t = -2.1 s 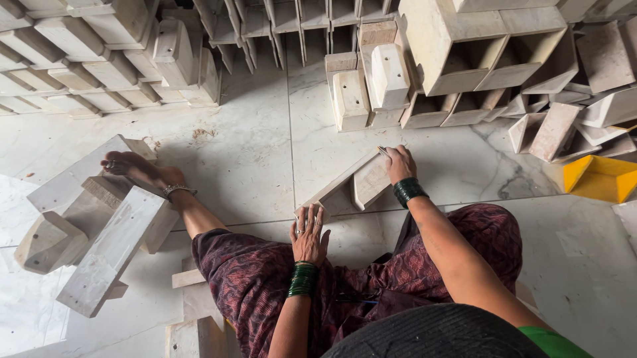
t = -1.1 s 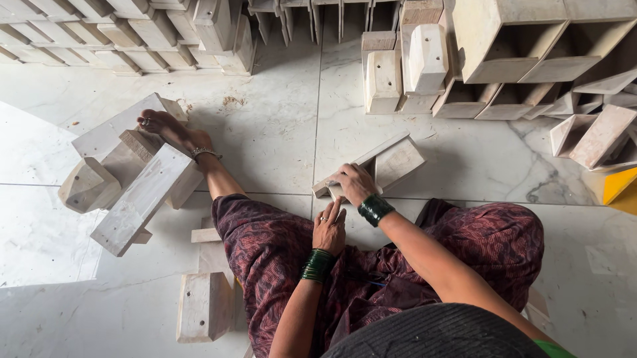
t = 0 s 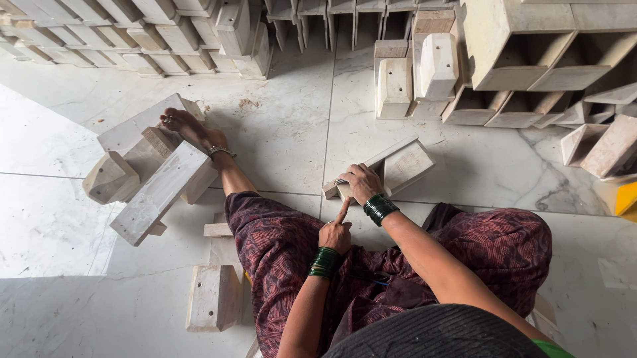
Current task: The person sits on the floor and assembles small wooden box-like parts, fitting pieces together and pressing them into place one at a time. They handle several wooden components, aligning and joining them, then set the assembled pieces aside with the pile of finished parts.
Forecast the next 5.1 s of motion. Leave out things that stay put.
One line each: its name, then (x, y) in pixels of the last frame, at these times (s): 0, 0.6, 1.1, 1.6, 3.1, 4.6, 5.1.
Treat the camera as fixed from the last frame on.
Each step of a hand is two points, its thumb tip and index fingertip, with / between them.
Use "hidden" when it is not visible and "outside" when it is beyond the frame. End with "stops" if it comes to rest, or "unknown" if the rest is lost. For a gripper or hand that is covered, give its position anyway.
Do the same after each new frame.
small folded piece of sandpaper: (341, 182) (345, 182) (343, 183) (339, 181) (343, 173) (349, 182) (353, 189)
right hand: (347, 172)/(335, 170) (350, 174)/(338, 173) (346, 177)/(336, 174) (338, 180)/(336, 173) (340, 173)/(334, 156) (348, 181)/(342, 167) (349, 188)/(344, 173)

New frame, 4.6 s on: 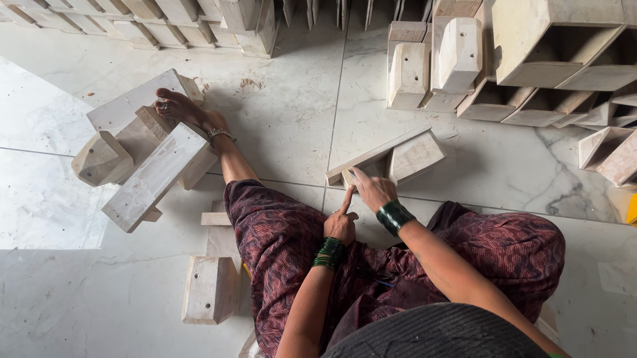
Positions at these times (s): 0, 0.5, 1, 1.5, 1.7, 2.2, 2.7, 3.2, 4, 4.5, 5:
small folded piece of sandpaper: (353, 174) (357, 182) (354, 178) (356, 180) (347, 171) (356, 178) (357, 181) (357, 178) (339, 169) (344, 172) (347, 181)
left hand: (350, 221)/(356, 221) (353, 222)/(360, 221) (355, 222)/(360, 223) (355, 222)/(361, 222) (353, 220)/(358, 221) (354, 220)/(360, 221) (354, 220)/(360, 222) (353, 221)/(360, 222) (347, 219)/(352, 221) (350, 220)/(356, 220) (345, 214)/(353, 198)
right hand: (352, 173)/(347, 157) (352, 180)/(349, 164) (353, 179)/(347, 162) (355, 181)/(347, 165) (352, 173)/(339, 157) (359, 180)/(348, 163) (358, 182)/(349, 166) (358, 177)/(350, 162) (342, 169)/(334, 153) (348, 173)/(337, 156) (351, 182)/(342, 165)

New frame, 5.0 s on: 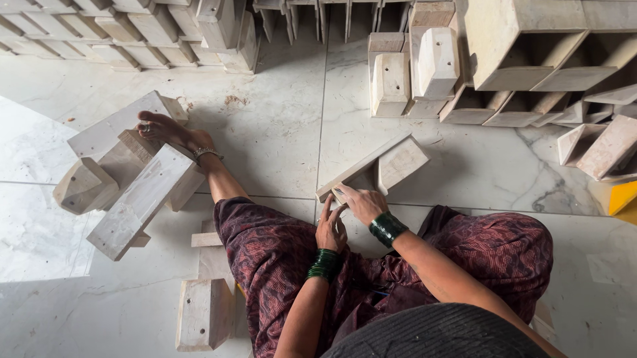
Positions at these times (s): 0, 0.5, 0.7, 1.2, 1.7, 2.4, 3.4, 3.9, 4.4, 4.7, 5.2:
wooden board with two attached blocks: (376, 168) (379, 169) (377, 171) (374, 172) (373, 174) (372, 178) (356, 158) (364, 174) (388, 179) (384, 177) (356, 175)
small folded piece of sandpaper: (338, 191) (349, 201) (347, 201) (348, 201) (356, 196) (358, 208) (401, 158) (349, 142) (398, 153) (386, 159) (398, 146)
left hand: (338, 224)/(346, 207) (337, 216)/(321, 192) (331, 211)/(320, 190) (331, 204)/(324, 196) (330, 204)/(323, 196) (334, 210)/(326, 205) (343, 145)/(340, 125) (347, 148)/(345, 130) (386, 175)/(379, 150) (379, 193)/(366, 165) (351, 188)/(333, 164)
right hand: (343, 191)/(332, 175) (349, 205)/(342, 189) (351, 203)/(346, 188) (345, 203)/(343, 181) (352, 192)/(358, 191) (337, 218)/(355, 194) (397, 159)/(391, 152) (353, 145)/(343, 132) (409, 154)/(388, 130) (392, 159)/(375, 140) (379, 145)/(389, 128)

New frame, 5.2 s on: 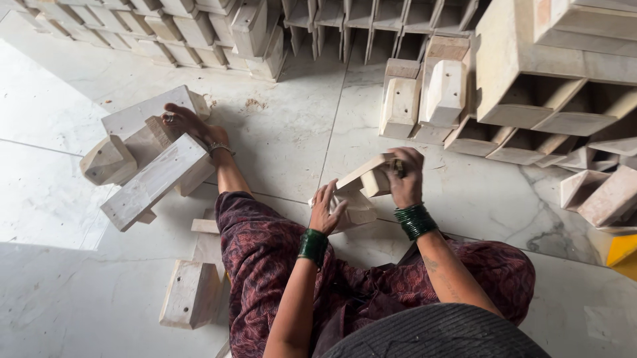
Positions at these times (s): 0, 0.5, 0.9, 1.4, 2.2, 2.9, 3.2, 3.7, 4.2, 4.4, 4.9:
wooden board with two attached blocks: (355, 189) (372, 193) (369, 195) (362, 197) (359, 198) (357, 193) (363, 188) stops
small folded piece of sandpaper: (398, 167) (432, 184) (426, 189) (438, 174) (392, 178) (379, 168) (428, 171) (403, 191) (393, 192) (369, 204) (368, 212)
left hand: (350, 202)/(337, 176) (376, 212)/(364, 176) (372, 223)/(361, 178) (368, 219)/(349, 188) (360, 227)/(346, 198) (344, 237)/(341, 206) (350, 235)/(347, 199) (351, 229)/(357, 194) (374, 226)/(364, 195) (377, 211)/(367, 200) (368, 221)/(368, 213)
right hand: (380, 164)/(391, 148) (421, 172)/(426, 163) (414, 175)/(419, 173) (434, 167)/(443, 153) (389, 178)/(382, 166) (372, 162)/(373, 159) (419, 172)/(421, 162) (402, 185)/(392, 184) (390, 190)/(387, 180) (374, 204)/(376, 195) (368, 200)/(373, 195)

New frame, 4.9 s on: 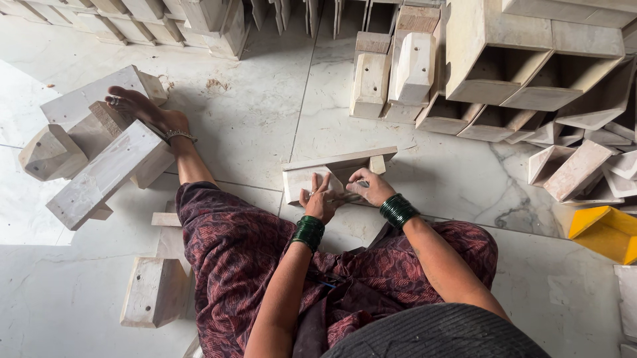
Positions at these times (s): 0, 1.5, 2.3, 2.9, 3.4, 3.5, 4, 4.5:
small folded piece of sandpaper: (343, 195) (339, 192) (377, 172) (371, 172) (370, 168) (369, 162) (372, 165) (373, 179)
left hand: (345, 204)/(344, 196) (341, 195)/(340, 189) (336, 203)/(328, 164) (327, 186)/(330, 168) (330, 188)/(330, 173) (331, 187)/(330, 173) (330, 190)/(330, 174) (333, 192)/(332, 178)
right hand: (342, 184)/(347, 178) (340, 197)/(337, 184) (371, 172)/(371, 161) (376, 167)/(364, 164) (377, 165)/(365, 163) (377, 161)/(366, 158) (375, 165)/(367, 162) (372, 177)/(366, 174)

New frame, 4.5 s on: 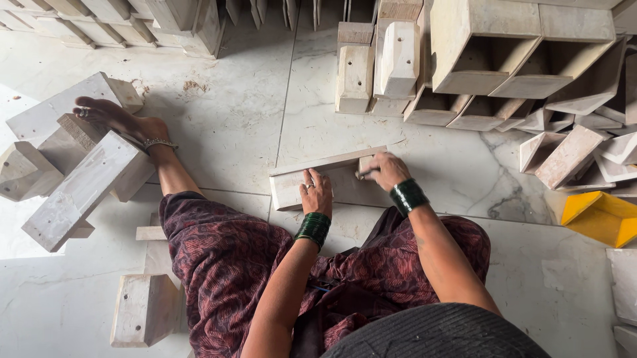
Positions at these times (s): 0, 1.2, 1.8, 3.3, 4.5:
small folded piece of sandpaper: (364, 174) (363, 174) (369, 154) (353, 167) (355, 172)
right hand: (363, 172)/(357, 170) (367, 166)/(359, 165) (369, 154)/(360, 153) (354, 164)/(351, 164) (357, 169)/(354, 167)

